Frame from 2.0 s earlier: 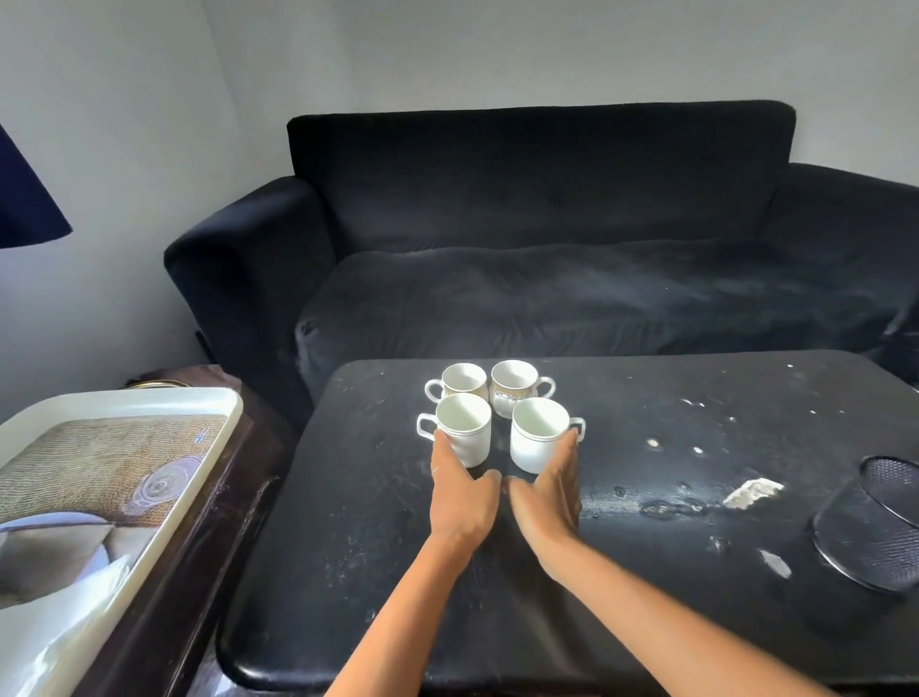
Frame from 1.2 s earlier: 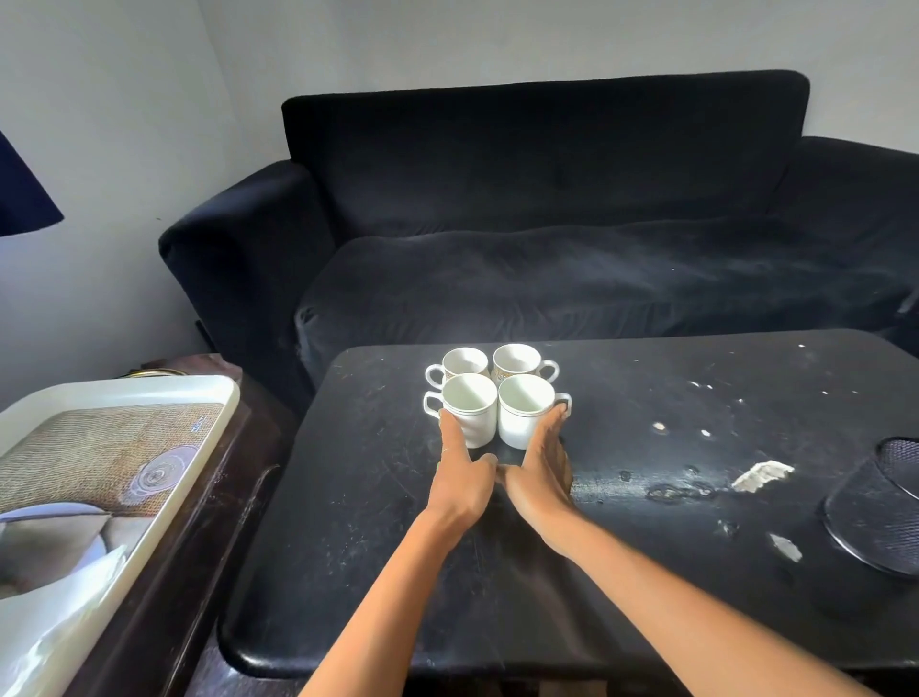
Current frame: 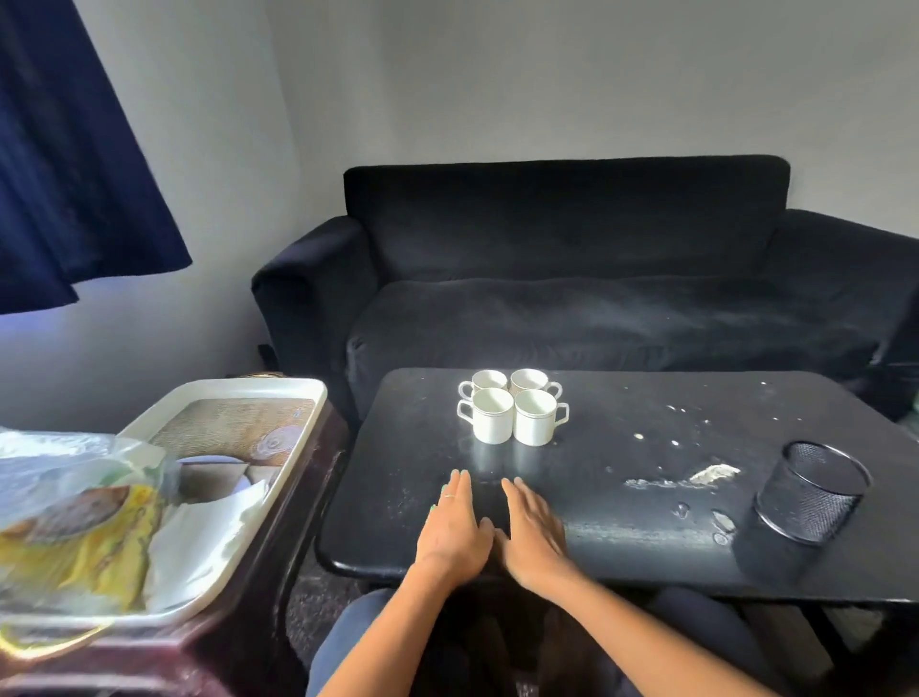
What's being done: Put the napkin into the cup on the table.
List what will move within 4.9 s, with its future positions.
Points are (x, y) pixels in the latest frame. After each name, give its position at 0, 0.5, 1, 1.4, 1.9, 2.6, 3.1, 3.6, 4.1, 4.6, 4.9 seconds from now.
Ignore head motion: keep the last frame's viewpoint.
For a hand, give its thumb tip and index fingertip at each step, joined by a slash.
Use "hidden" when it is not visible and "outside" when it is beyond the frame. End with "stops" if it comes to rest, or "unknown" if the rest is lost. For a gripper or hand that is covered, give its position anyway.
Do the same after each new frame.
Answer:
white paper napkins: (198, 543) (198, 543) (198, 543) (198, 543) (200, 521) (202, 486) (278, 417) (300, 446) (311, 453) (329, 489) (321, 468)
left hand: (482, 517)/(460, 466) (282, 493)/(260, 443) (227, 542)/(232, 541) (255, 558)/(244, 560) (267, 550)/(244, 551) (254, 524)/(204, 490) (218, 463)/(212, 483) (287, 451)/(304, 452) (289, 444)/(309, 455) (293, 447)/(316, 456) (274, 436)/(301, 450)
right hand: (495, 521)/(505, 470) (326, 502)/(327, 454) (224, 492)/(237, 475) (209, 524)/(232, 491) (222, 515)/(226, 493) (232, 478)/(236, 478) (291, 436)/(299, 426) (282, 464)/(291, 442) (305, 415)/(326, 348) (280, 410)/(274, 406) (346, 404)/(352, 422)

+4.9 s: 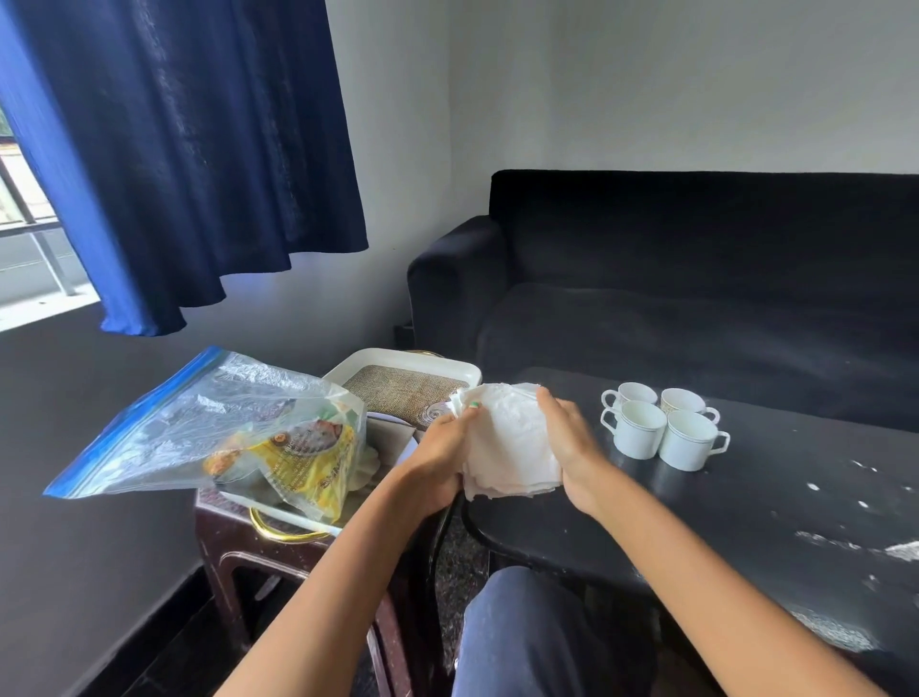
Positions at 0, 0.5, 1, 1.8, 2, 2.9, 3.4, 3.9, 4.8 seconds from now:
white paper napkins: (505, 440) (503, 440) (509, 439) (641, 445) (708, 451) outside outside outside outside
left hand: (478, 403)/(497, 419) (494, 414)/(500, 423) (496, 423)/(503, 426) (593, 446)/(593, 459) (657, 451)/(631, 474) outside outside outside outside
right hand: (539, 387)/(532, 405) (515, 412)/(507, 424) (526, 419)/(527, 426) (653, 453)/(700, 458) (709, 460)/(772, 465) outside outside outside outside

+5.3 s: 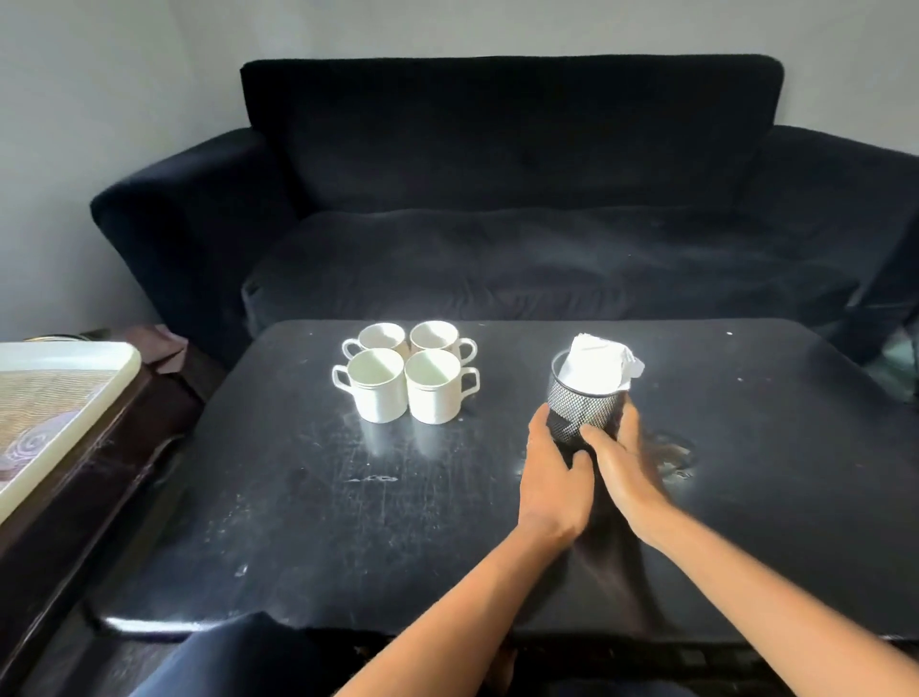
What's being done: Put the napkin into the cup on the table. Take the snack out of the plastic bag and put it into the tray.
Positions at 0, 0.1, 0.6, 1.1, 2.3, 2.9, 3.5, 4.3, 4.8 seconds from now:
white paper napkins: (597, 371) (578, 358) (541, 322) (529, 310) stops
black mesh holder cup: (584, 401) (566, 384) (530, 342) (519, 327) stops
left hand: (578, 454)/(545, 400) (564, 433)/(528, 382) (525, 378)/(488, 342) (513, 354)/(475, 333) (509, 475)/(508, 435) (282, 469)/(261, 383) outside outside outside
right hand: (583, 429)/(615, 389) (565, 412)/(600, 374) (555, 374)/(558, 348) (548, 361)/(548, 339) (535, 481)/(544, 448) (313, 432)/(342, 356) outside outside outside

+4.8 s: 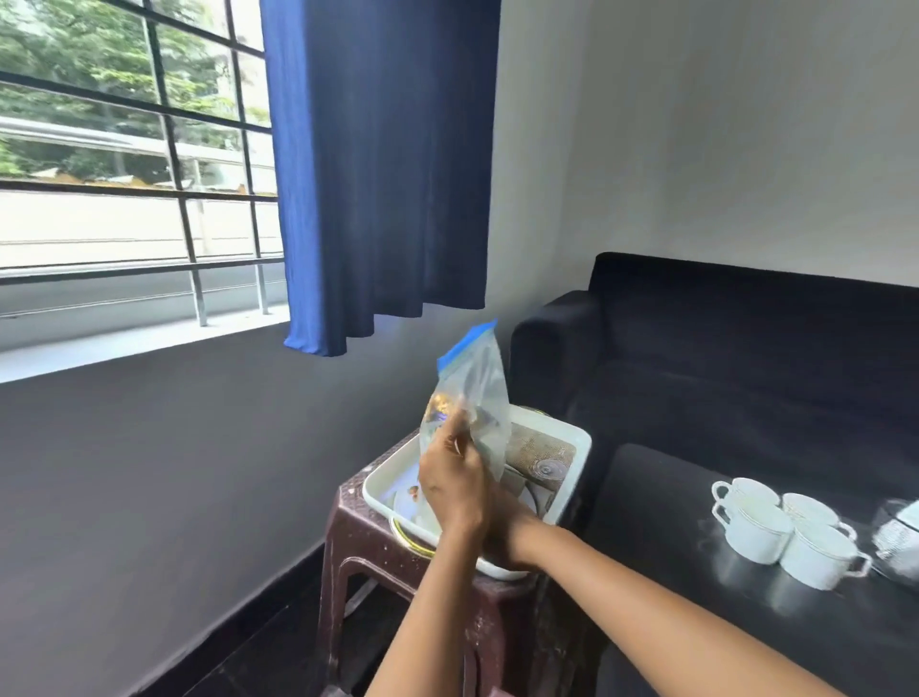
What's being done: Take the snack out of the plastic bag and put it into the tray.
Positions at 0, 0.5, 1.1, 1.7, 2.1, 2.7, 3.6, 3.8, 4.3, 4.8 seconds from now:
clear zip bag with blue seal: (468, 405) (514, 444) (508, 495) (485, 507) (466, 521) (448, 522) (446, 514) stops
small orange snack packet: (442, 407) (521, 436) (534, 456) (547, 477) (548, 482) (531, 488) (539, 483) (539, 482) (541, 486) hidden
green and white snack packet: hidden hidden hidden (534, 466) (542, 460) (536, 460) (549, 455) stops
left hand: (463, 438)/(465, 407) (538, 481)/(558, 475) (611, 445)/(608, 446) (650, 465)/(638, 489) (652, 467)/(641, 501) (667, 481)/(645, 472) (647, 471)/(646, 482) (640, 472)/(640, 481) (648, 464)/(643, 473) (648, 472)/(634, 481)
right hand: (465, 527)/(457, 479) (600, 441)/(580, 451) (602, 504)/(589, 487) (618, 540)/(607, 533) (658, 461)/(656, 473) (654, 483)/(649, 476) (657, 483)/(665, 496) (660, 488)/(668, 501) (670, 503)/(674, 515) (647, 496)/(649, 504)

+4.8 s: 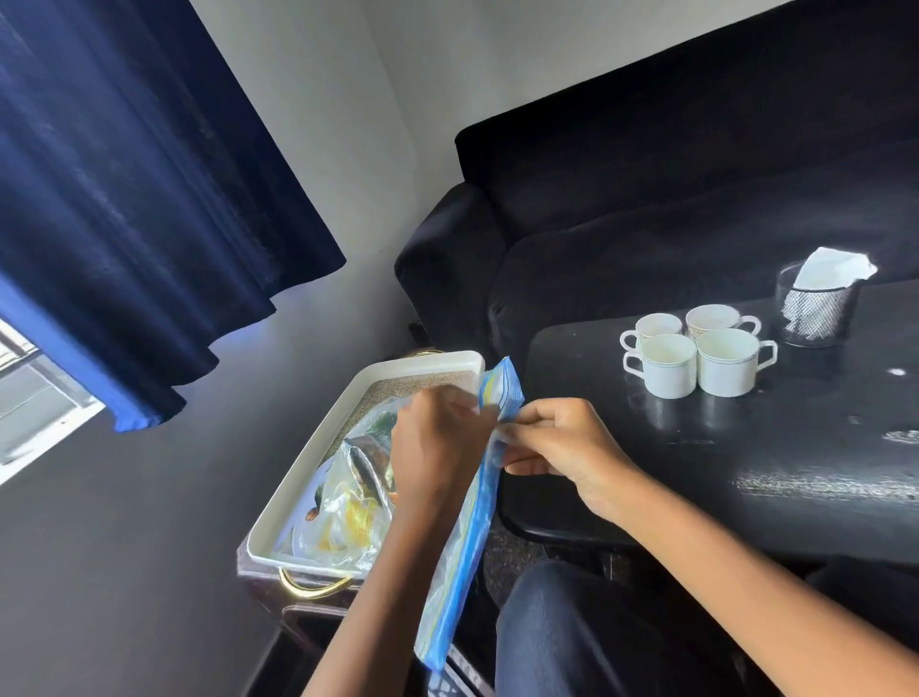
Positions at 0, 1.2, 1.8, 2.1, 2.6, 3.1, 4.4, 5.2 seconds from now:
clear zip bag with blue seal: (395, 492) (426, 462) (426, 435) (425, 447) (420, 435) (425, 430) (421, 439) (458, 470)
small orange snack packet: hidden (416, 416) (431, 436) (412, 420) (415, 441) (432, 437) (430, 392) (400, 311)
left hand: (488, 400)/(478, 417) (461, 454)/(453, 473) (408, 419)/(421, 429) (459, 459)/(447, 445) (363, 437)/(373, 438) (393, 419)/(404, 445) (354, 404)/(371, 436) (439, 460)/(421, 470)
right hand: (494, 427)/(499, 435) (482, 468)/(488, 464) (460, 464)/(475, 483) (473, 484)/(481, 488) (509, 477)/(514, 474) (430, 443)/(439, 408) (496, 387)/(481, 362) (470, 284)/(453, 275)

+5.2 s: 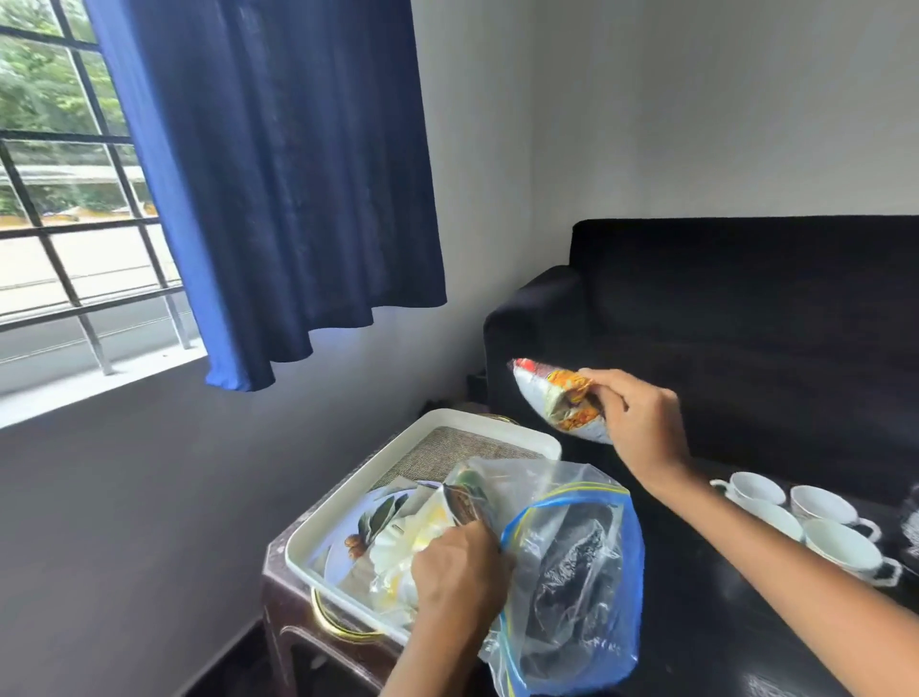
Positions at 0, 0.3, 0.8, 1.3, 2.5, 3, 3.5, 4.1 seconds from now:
clear zip bag with blue seal: (524, 563) (521, 548) (503, 561) (507, 540) (447, 496) (455, 508) (443, 503) (360, 448)
small orange snack packet: (563, 400) (494, 416) (476, 448) (469, 470) stops
green and white snack packet: (464, 496) (466, 495) (458, 501) (438, 483) hidden (479, 462) (594, 428) (481, 489)
left hand: (510, 545)/(482, 545) (496, 546)/(476, 529) (487, 547)/(476, 536) (479, 507)/(464, 519) (398, 422)/(404, 451) (404, 437)/(410, 452) (358, 443)/(373, 444) (243, 439)/(256, 430)
right hand: (600, 385)/(586, 370) (524, 404)/(510, 399) (522, 450)/(506, 451) (599, 401)/(575, 398) unknown

